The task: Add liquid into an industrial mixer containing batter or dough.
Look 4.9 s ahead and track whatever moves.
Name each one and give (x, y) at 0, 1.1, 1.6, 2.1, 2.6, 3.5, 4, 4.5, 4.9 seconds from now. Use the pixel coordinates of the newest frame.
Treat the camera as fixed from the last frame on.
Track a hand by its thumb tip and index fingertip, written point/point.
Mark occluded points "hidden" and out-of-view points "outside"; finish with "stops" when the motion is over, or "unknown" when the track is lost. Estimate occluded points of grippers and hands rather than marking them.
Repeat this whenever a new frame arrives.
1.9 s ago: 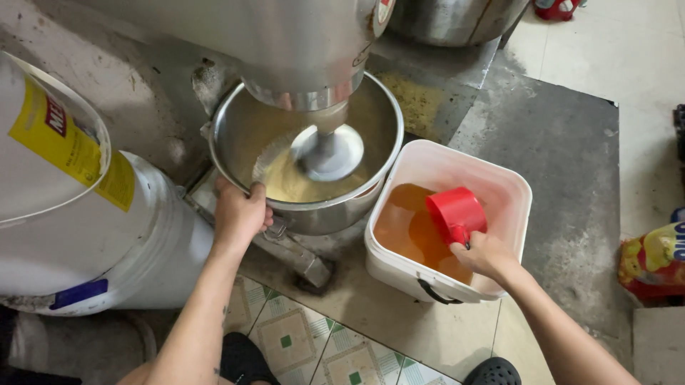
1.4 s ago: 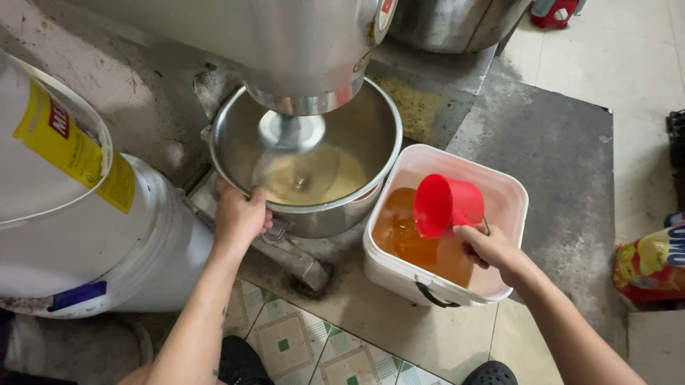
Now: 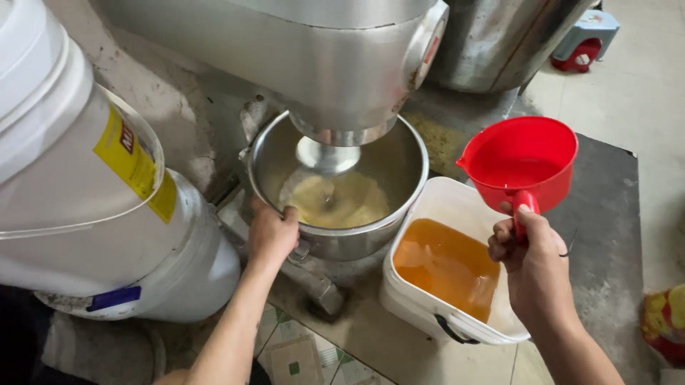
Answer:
red plastic scoop with handle: (519, 168) (512, 153) (501, 154) (488, 144) (475, 145) (458, 146) (458, 143) (457, 142) (465, 146)
left hand: (288, 209)/(273, 214) (289, 209)/(265, 211) (289, 210)/(262, 207) (289, 208)/(264, 208) (288, 210)/(258, 199) (289, 210)/(262, 208) (288, 210)/(260, 203) (288, 210)/(256, 200) (288, 210)/(255, 201)
right hand: (527, 212)/(505, 210) (515, 205)/(496, 200) (505, 210)/(486, 203) (492, 209)/(473, 198) (474, 213)/(461, 202) (456, 221)/(448, 206) (455, 220)/(446, 206) (455, 220)/(447, 205) (474, 210)/(454, 200)

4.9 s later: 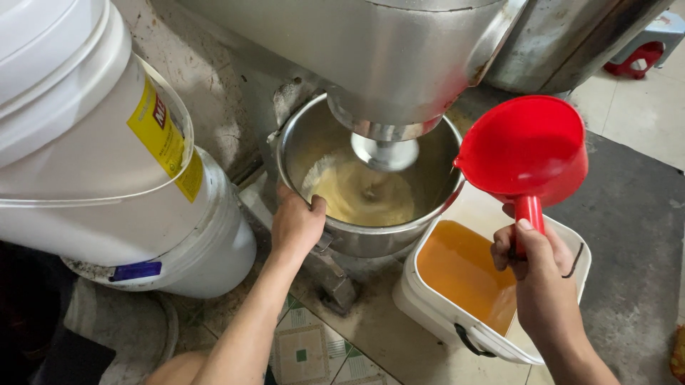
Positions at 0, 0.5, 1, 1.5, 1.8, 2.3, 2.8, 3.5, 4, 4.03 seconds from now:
red plastic scoop with handle: (523, 153) (572, 171) (589, 203) (595, 200) (584, 200) (599, 204) (604, 186) (552, 150) (518, 152) (517, 152)
left hand: (315, 198)/(281, 185) (314, 199)/(288, 198) (314, 197)/(295, 199) (314, 199)/(289, 195) (317, 199)/(287, 191) (315, 201)/(286, 198) (315, 198)/(288, 193) (316, 197)/(283, 185) (315, 196)/(291, 190) (315, 197)/(288, 188)
right hand: (526, 223)/(500, 209) (569, 238)/(543, 223) (600, 250)/(568, 247) (602, 248)/(567, 242) (590, 247)/(559, 241) (601, 251)/(571, 245) (597, 244)/(574, 244) (549, 227)/(528, 210) (514, 228)/(497, 219) (512, 229)/(496, 218)

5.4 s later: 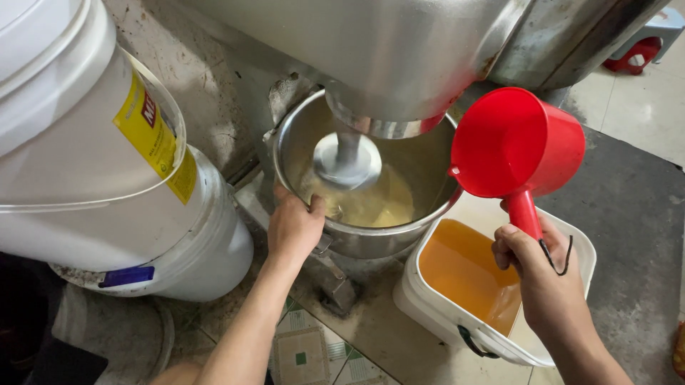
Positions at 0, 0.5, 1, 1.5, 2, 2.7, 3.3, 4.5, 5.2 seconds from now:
red plastic scoop with handle: (517, 147) (518, 147) (522, 152) (575, 160) (570, 207) (502, 252) (481, 258) (615, 196) (628, 184)
left hand: (316, 198)/(282, 181) (313, 198)/(277, 184) (313, 197)/(282, 187) (313, 198)/(284, 195) (314, 197)/(285, 194) (310, 198)/(286, 202) (312, 196)/(288, 206) (314, 204)/(288, 200) (319, 207)/(292, 199)
right hand: (509, 230)/(496, 224) (508, 231)/(497, 231) (530, 223)/(505, 212) (600, 222)/(549, 217) (587, 247)/(566, 252) (500, 276)/(498, 297) (495, 270)/(494, 293) (615, 242)/(578, 234) (617, 238)/(577, 229)

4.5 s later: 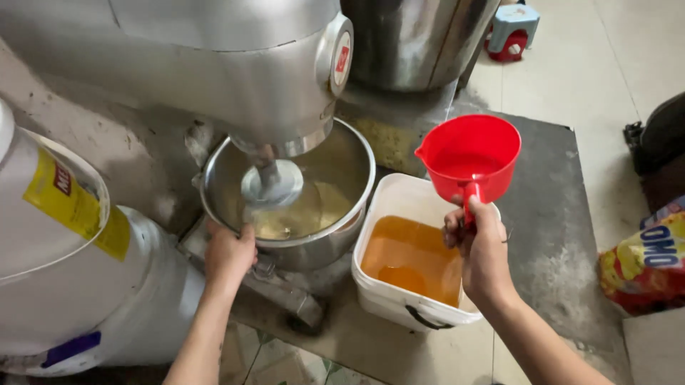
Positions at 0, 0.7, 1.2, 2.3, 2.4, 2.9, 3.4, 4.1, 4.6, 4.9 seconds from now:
red plastic scoop with handle: (469, 161) (467, 150) (463, 147) (422, 138) (415, 139) (399, 142) (391, 143) (388, 143) (400, 142) (430, 142)
left hand: (249, 231)/(227, 234) (253, 233)/(229, 232) (250, 222)/(225, 231) (249, 224)/(225, 228) (250, 224)/(224, 230) (248, 224)/(216, 223) (246, 225)/(223, 229) stops
right hand: (477, 197)/(456, 198) (470, 193)/(449, 194) (472, 191)/(451, 192) (434, 196)/(418, 189) (428, 197)/(411, 190) (410, 202)/(398, 194) (401, 206)/(391, 197) (398, 207)/(388, 198) (418, 202)/(399, 195) (445, 194)/(424, 191)

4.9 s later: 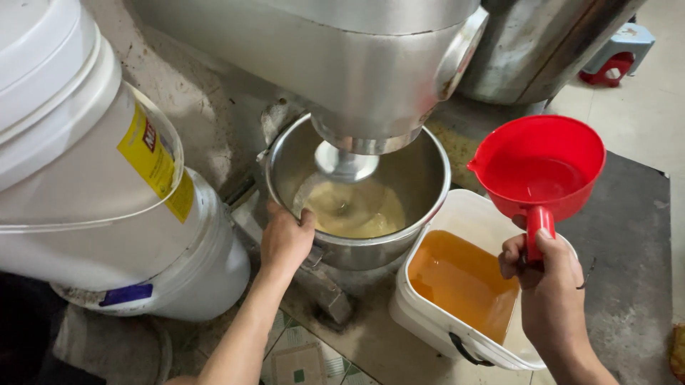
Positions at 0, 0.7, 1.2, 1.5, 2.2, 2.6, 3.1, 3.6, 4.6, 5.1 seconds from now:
red plastic scoop with handle: (538, 171) (560, 184) (546, 188) (541, 186) (556, 182) (569, 181) (561, 169) (523, 159) (492, 160) (487, 161)
right hand: (546, 234)/(515, 223) (569, 239)/(537, 231) (557, 244)/(524, 235) (553, 245)/(522, 235) (566, 238)/(533, 229) (580, 244)/(543, 232) (571, 238)/(536, 223) (532, 232)/(508, 216) (493, 235)/(479, 222) (488, 236)/(474, 221)

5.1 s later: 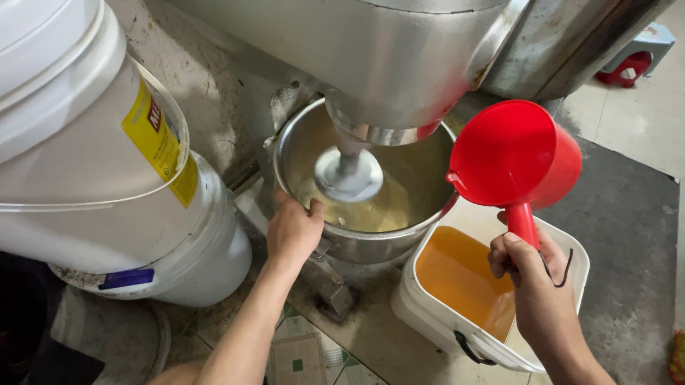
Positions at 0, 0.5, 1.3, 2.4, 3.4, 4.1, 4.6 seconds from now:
red plastic scoop with handle: (515, 158) (512, 157) (516, 158) (599, 191) (598, 182) (593, 179) (592, 172)
right hand: (512, 238)/(496, 221) (512, 240)/(495, 223) (515, 237)/(497, 225) (605, 241)/(569, 233) (606, 238)/(569, 230) (602, 238)/(562, 229) (597, 242)/(565, 230)

